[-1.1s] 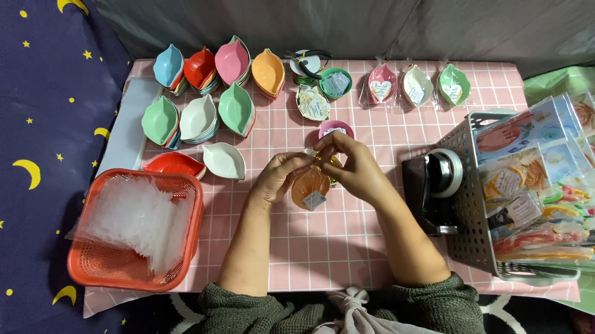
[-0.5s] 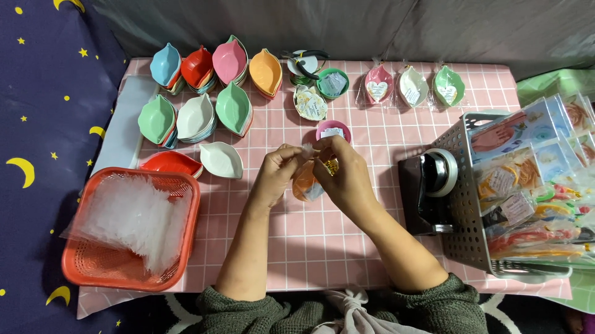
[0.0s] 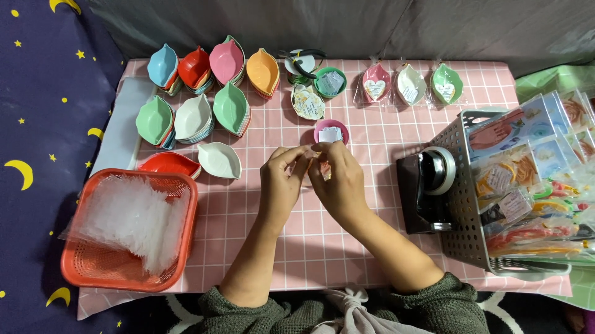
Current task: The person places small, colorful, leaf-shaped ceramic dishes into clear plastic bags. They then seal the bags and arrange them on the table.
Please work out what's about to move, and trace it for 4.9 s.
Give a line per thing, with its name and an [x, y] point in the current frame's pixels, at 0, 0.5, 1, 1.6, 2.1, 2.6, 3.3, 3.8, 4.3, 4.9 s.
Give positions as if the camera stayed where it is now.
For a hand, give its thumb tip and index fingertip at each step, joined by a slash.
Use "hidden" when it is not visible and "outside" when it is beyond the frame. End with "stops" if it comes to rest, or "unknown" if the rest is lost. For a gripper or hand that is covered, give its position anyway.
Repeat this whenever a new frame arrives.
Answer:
orange leaf dish in clear bag: [311, 173] [311, 167] [311, 167] [308, 168] [309, 169] [312, 171] [314, 173] [322, 163] [341, 148] [345, 154]
left hand: [308, 154]/[313, 149] [306, 156]/[312, 150] [305, 154]/[309, 149] [306, 160]/[313, 159] [310, 162]/[318, 164] [302, 148]/[308, 150] [312, 153]/[319, 158] [315, 146]/[321, 140] [348, 132]/[355, 127] [349, 135]/[355, 135]
right hand: [317, 159]/[315, 149] [322, 158]/[321, 149] [317, 159]/[319, 162] [325, 159]/[339, 144] [323, 159]/[336, 147] [317, 149]/[316, 145] [320, 151]/[319, 152] [331, 147]/[327, 141] [356, 136]/[353, 127] [357, 139]/[357, 139]

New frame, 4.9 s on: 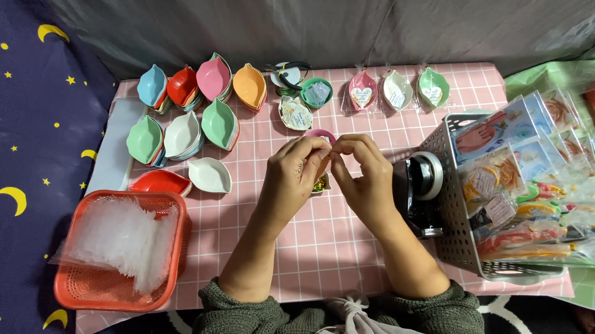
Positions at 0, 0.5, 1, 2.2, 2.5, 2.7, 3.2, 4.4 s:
orange leaf dish in clear bag: [322, 168] [318, 177] [306, 173] [361, 138] [363, 139] [362, 138] [363, 138] [391, 126]
left hand: [324, 149]/[330, 149] [316, 150]/[318, 149] [302, 145]/[307, 143] [258, 166]/[262, 154] stops
right hand: [334, 151]/[332, 152] [329, 152]/[327, 153] [314, 162]/[307, 153] [369, 135]/[378, 121] [344, 152]/[361, 129] [343, 153]/[359, 129] [346, 150]/[358, 129] [376, 154]/[371, 134]

